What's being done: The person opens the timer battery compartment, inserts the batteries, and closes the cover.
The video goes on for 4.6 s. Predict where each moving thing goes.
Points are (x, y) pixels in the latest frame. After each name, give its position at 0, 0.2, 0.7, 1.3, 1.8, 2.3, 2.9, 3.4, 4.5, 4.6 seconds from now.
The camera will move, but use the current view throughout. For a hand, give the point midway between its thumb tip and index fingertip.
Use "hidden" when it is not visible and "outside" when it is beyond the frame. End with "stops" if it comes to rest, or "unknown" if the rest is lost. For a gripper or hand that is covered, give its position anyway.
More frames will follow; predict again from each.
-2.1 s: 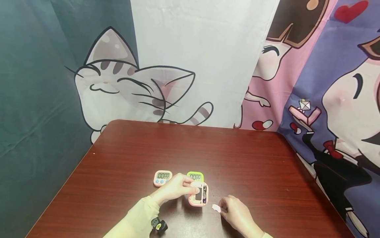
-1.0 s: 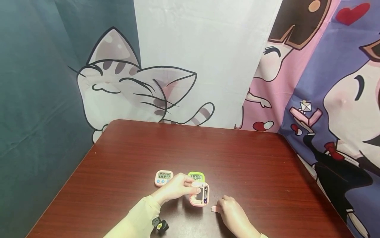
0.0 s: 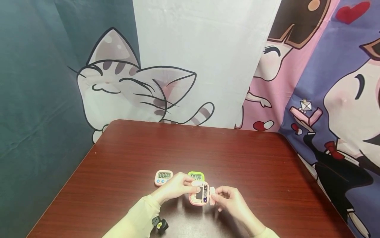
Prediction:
right hand: (212, 199) (211, 198) (209, 195) (209, 195) (209, 193) (208, 191) (207, 196) (207, 197) (208, 200) (208, 200)

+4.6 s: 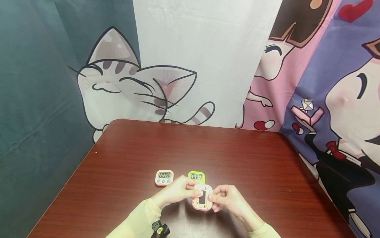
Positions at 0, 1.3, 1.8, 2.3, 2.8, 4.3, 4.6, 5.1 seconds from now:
pink digital timer: (202, 198) (203, 195) (202, 194) (200, 197) (199, 200) (196, 207) (196, 207) (199, 204)
left hand: (202, 194) (201, 193) (200, 192) (198, 193) (198, 196) (197, 203) (197, 201) (200, 192)
right hand: (209, 200) (208, 196) (207, 193) (203, 196) (196, 205) (197, 213) (198, 212) (200, 211)

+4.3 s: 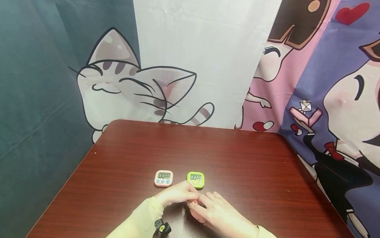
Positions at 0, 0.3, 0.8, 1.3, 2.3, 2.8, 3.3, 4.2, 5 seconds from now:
pink digital timer: (195, 207) (196, 208) (199, 204) (202, 197) (205, 190) (205, 189) (207, 188) (215, 187) (222, 183)
left hand: (196, 203) (197, 201) (199, 192) (200, 184) (201, 189) (203, 190) (205, 189) (212, 189) (217, 189)
right hand: (197, 213) (197, 212) (200, 211) (199, 202) (207, 194) (208, 192) (212, 191) (219, 190) (225, 185)

